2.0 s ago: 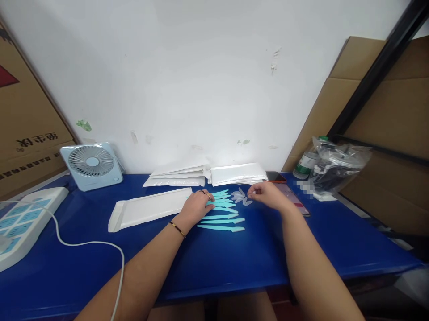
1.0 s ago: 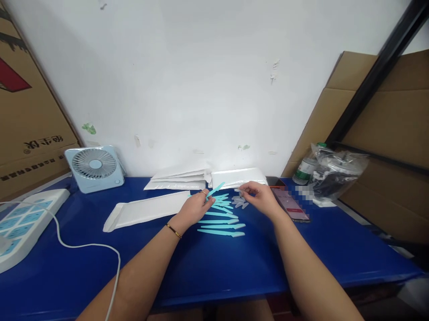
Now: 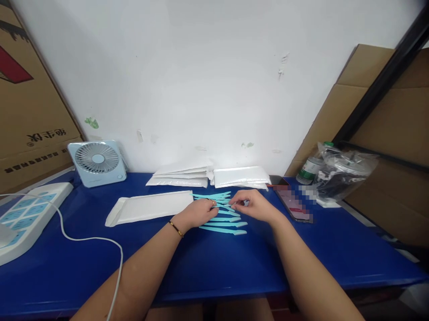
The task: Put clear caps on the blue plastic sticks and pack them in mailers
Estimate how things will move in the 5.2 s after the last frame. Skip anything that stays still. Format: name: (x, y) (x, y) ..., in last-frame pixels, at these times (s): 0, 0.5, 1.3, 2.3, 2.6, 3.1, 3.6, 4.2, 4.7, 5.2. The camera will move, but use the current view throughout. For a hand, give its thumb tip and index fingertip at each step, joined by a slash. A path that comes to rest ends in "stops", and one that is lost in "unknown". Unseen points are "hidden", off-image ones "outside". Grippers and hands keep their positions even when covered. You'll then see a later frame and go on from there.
left hand: (219, 209)/(213, 216) (214, 205)/(215, 205) (217, 204)/(216, 206) (212, 194)/(213, 195) (212, 194)/(214, 196) (212, 195)/(214, 197) (213, 196)/(215, 197) (221, 209)/(220, 212) (213, 205)/(213, 206) (212, 198)/(211, 203)
right hand: (234, 203)/(228, 204) (250, 205)/(247, 204) (241, 208)/(237, 209) (248, 204)/(240, 200) (250, 199)/(244, 196) (238, 198)/(237, 199) (234, 194)/(231, 195) (253, 189)/(249, 190) (268, 198)/(262, 196) (242, 192)/(242, 192)

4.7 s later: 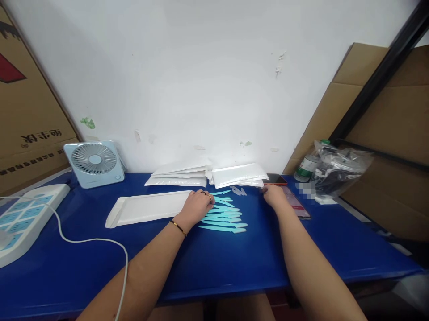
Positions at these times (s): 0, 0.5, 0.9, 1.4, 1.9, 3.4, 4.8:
left hand: (212, 205)/(213, 206) (212, 198)/(211, 203) (211, 193)/(211, 199) (212, 193)/(211, 198) (219, 205)/(217, 208) (212, 201)/(213, 202) (211, 199)/(214, 197)
right hand: (267, 196)/(261, 194) (241, 191)/(241, 191) (240, 183)/(239, 182) (238, 184)/(237, 182) (243, 188)/(243, 188) (252, 188)/(250, 189) (241, 193)/(241, 192)

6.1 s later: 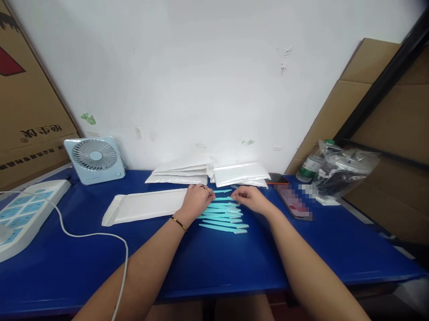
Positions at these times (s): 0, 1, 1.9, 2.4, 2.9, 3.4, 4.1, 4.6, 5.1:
white padded mailer: (148, 206) (148, 206) (148, 206) (148, 206) (148, 206) (168, 198) (195, 180) (199, 193) (204, 195)
bunch of blue plastic sticks: (223, 213) (223, 213) (225, 214) (220, 203) (234, 195) (248, 191) (242, 193) (244, 196) (258, 182)
left hand: (214, 194)/(213, 199) (206, 196)/(211, 199) (220, 220)/(220, 215) (230, 205)/(228, 202) (218, 218)/(218, 205) (180, 181)/(177, 180) (182, 169)/(157, 159) (207, 215)/(210, 177) (208, 204)/(212, 192)
right hand: (235, 195)/(233, 197) (234, 196)/(231, 196) (231, 222)/(226, 215) (222, 181)/(213, 173) (226, 191)/(228, 198) (240, 180)/(239, 179) (231, 186)/(240, 190) (232, 192)/(239, 193) (266, 165)/(264, 174)

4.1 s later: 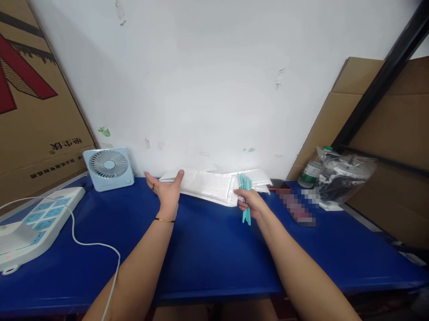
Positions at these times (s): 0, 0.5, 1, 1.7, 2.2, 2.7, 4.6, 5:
white padded mailer: (201, 186) (205, 199) (209, 200) (206, 194) (204, 186) (228, 233) (247, 172) (247, 172)
white padded mailer: (181, 173) (181, 173) (181, 173) (181, 173) (181, 173) (181, 173) (182, 164) (185, 213)
bunch of blue plastic sticks: (245, 199) (247, 201) (259, 187) (228, 163) hidden hidden hidden hidden
left hand: (188, 176)/(166, 167) (212, 220)/(214, 183) (213, 210)/(216, 198) (219, 194)/(218, 181) (207, 185)/(211, 172) (219, 269)/(220, 270) unknown
right hand: (234, 191)/(243, 196) (235, 197)/(242, 198) (266, 171)/(265, 180) (219, 168)/(215, 154) (222, 164)/(224, 159) (246, 272)/(246, 274) (206, 154)/(202, 152) (237, 226)/(224, 222)

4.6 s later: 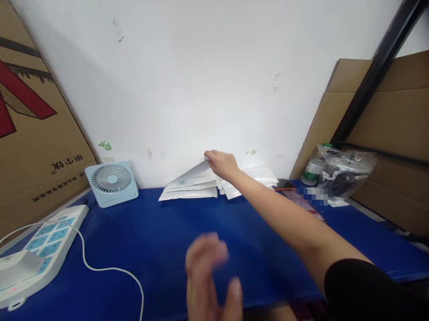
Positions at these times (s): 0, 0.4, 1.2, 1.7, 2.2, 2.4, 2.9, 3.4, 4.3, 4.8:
white padded mailer: (192, 175) (203, 228) (233, 205) (222, 185) (175, 217) (169, 230) stops
bunch of blue plastic sticks: hidden hidden (253, 226) (240, 231) (234, 236) (242, 239) (249, 233) stops
right hand: (212, 161)/(207, 159) (253, 233)/(239, 229) (247, 234)/(242, 213) (248, 236)/(243, 213) (241, 245)/(234, 216) (243, 222)/(238, 204) (249, 217)/(249, 216) (250, 207)/(250, 208) (253, 222)/(255, 218) (252, 213)/(253, 211)

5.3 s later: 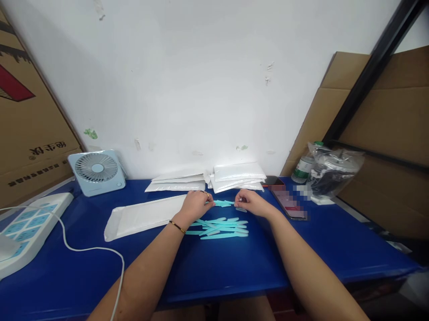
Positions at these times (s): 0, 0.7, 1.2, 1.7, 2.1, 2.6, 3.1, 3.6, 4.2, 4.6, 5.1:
left hand: (215, 203)/(211, 206) (210, 210)/(207, 210) (214, 204)/(213, 205) (213, 219)/(209, 220) (214, 205)/(211, 208) (221, 213)/(216, 215) (214, 207)/(212, 206) (222, 218)/(221, 216) (218, 211)/(216, 213) (215, 215)/(215, 210) (215, 212)/(212, 215)
right hand: (235, 204)/(237, 205) (227, 206)/(226, 209) (236, 195)/(241, 203) (232, 204)/(232, 206) (236, 200)/(236, 203) (233, 218)/(233, 216) (241, 211)/(241, 208) (238, 218)/(237, 213) (238, 212)/(236, 214) (241, 202)/(240, 204) (236, 217)/(237, 217)

